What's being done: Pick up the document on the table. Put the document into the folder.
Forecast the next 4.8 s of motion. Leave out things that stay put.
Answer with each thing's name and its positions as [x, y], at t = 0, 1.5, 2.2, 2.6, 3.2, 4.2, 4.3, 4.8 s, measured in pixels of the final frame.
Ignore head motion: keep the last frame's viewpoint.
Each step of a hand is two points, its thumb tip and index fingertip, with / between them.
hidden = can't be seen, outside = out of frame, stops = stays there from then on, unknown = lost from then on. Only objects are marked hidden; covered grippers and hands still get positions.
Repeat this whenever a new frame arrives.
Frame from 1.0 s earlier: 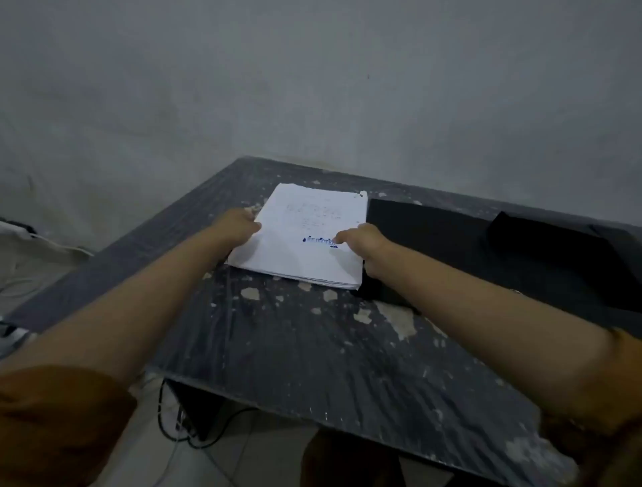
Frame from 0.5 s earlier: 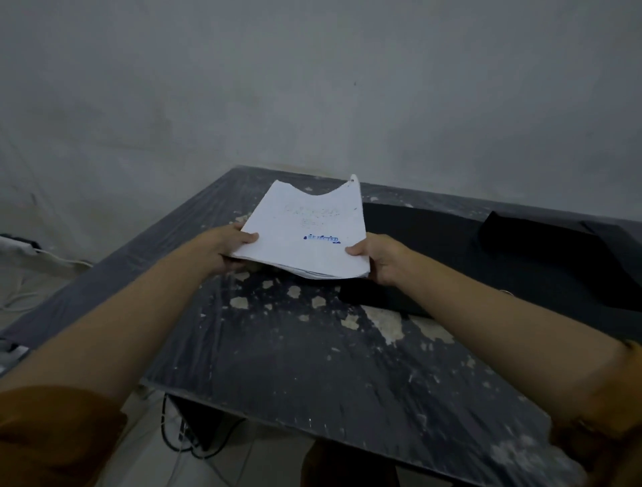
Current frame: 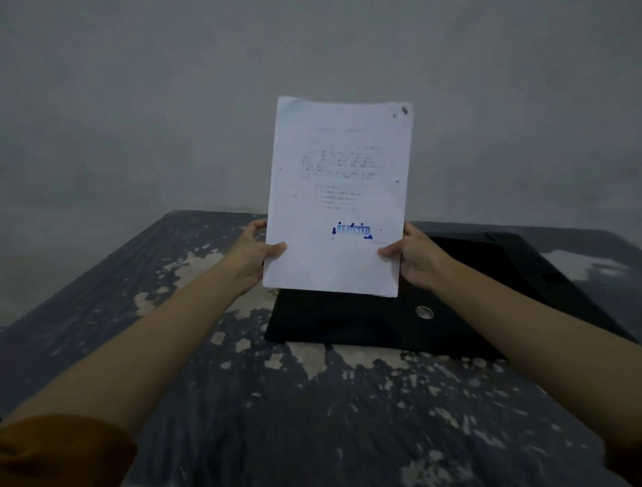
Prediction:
white stamped paper document: [338, 197] [362, 285] [375, 286] [394, 285] [433, 288] [485, 285] [491, 285] [503, 284]
left hand: [287, 247]/[275, 224] [315, 290]/[307, 276] [319, 290]/[315, 275] [338, 290]/[336, 275] [378, 294]/[375, 279] [416, 298]/[409, 283] [420, 298]/[413, 283] [449, 304]/[439, 289]
right hand: [381, 258]/[378, 226] [400, 298]/[397, 294] [414, 280]/[413, 284] [438, 283]/[440, 284] [480, 284]/[486, 286] [538, 287]/[540, 275] [537, 288]/[539, 278] [529, 290]/[532, 278]

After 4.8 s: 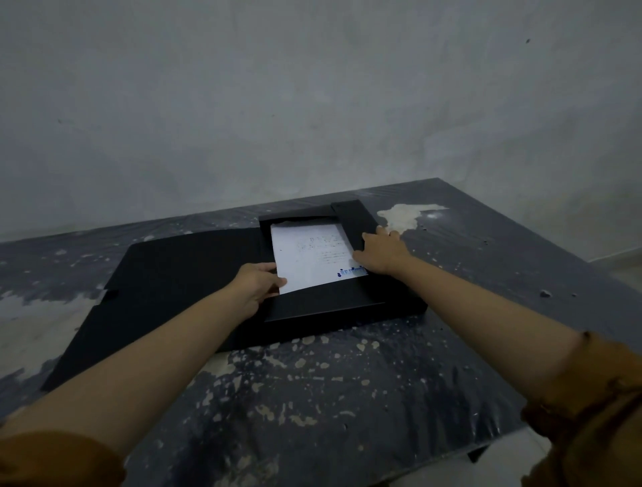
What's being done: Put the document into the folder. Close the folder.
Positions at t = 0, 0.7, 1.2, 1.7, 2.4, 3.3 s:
white stamped paper document: [316, 256] [279, 267] [279, 267] [279, 267] [279, 267] hidden
black box folder: [281, 286] [281, 286] [225, 292] [220, 287] [296, 263] [312, 267]
left hand: [284, 286]/[282, 271] [244, 291]/[225, 276] [205, 354]/[168, 360] [185, 333]/[182, 325] [247, 310]/[252, 292] [260, 272]/[258, 261]
right hand: [359, 252]/[366, 238] [299, 265]/[302, 235] [132, 335]/[66, 378] [135, 298]/[126, 309] [305, 253]/[306, 259] [360, 248]/[358, 250]

